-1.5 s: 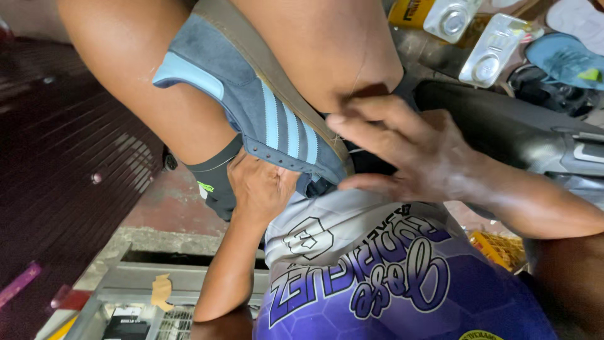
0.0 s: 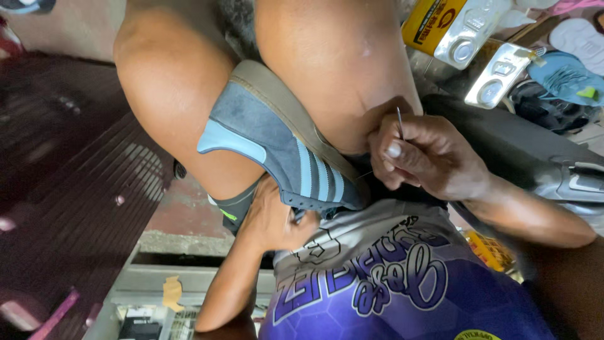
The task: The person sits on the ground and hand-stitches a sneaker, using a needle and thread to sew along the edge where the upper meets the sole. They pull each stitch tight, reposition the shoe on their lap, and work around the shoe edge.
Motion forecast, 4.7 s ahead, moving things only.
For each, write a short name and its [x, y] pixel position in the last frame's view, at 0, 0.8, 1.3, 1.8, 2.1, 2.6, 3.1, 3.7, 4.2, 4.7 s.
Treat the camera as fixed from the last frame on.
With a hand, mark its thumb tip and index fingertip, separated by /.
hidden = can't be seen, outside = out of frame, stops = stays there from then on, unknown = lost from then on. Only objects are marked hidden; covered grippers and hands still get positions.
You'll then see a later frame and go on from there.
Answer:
blue suede sneaker with light blue stripes: [278, 144] [267, 160] [271, 152] [266, 141] [269, 138] [281, 141] [289, 146] [279, 143] [279, 137] [282, 138]
brass-handled stitching awl: [401, 137] [359, 202] [346, 187] [351, 182] [355, 179] [360, 174] [362, 181] [347, 180] [349, 176] [370, 180]
thin sewing thread: [364, 175] [237, 207] [237, 207] [237, 207] [237, 207] [253, 190] [212, 213] [231, 207] [240, 199] [244, 200]
left hand: [322, 205]/[321, 186] [325, 205]/[317, 204] [320, 193]/[311, 199] [316, 183]/[315, 184] [317, 184]/[318, 185] [247, 219]/[233, 211] [264, 216]/[249, 215] [297, 189]/[300, 200] [312, 187]/[307, 204] [317, 188]/[313, 202]
right hand: [399, 145]/[402, 169] [384, 203]/[361, 195] [377, 199]/[351, 181] [350, 181]/[349, 175] [339, 182]/[338, 173] [356, 178]/[360, 173] [350, 187]/[346, 178] [352, 187]/[355, 178] [367, 185]/[359, 179] [359, 179]/[388, 170]

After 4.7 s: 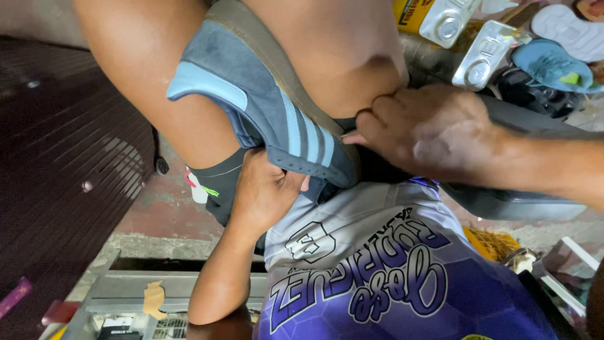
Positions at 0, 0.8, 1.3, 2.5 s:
blue suede sneaker with light blue stripes: [266, 106] [278, 107] [286, 100] [283, 109]
brass-handled stitching awl: [367, 143] [405, 147] [430, 153] [423, 149]
thin sewing thread: [223, 173] [404, 143] [395, 154] [375, 139]
left hand: [307, 159]/[303, 176] [393, 150]/[397, 134] [368, 163]/[380, 105] [284, 169]/[272, 178]
right hand: [355, 145]/[387, 131] [413, 155]/[459, 140] [400, 170]/[399, 156] [393, 168]/[389, 112]

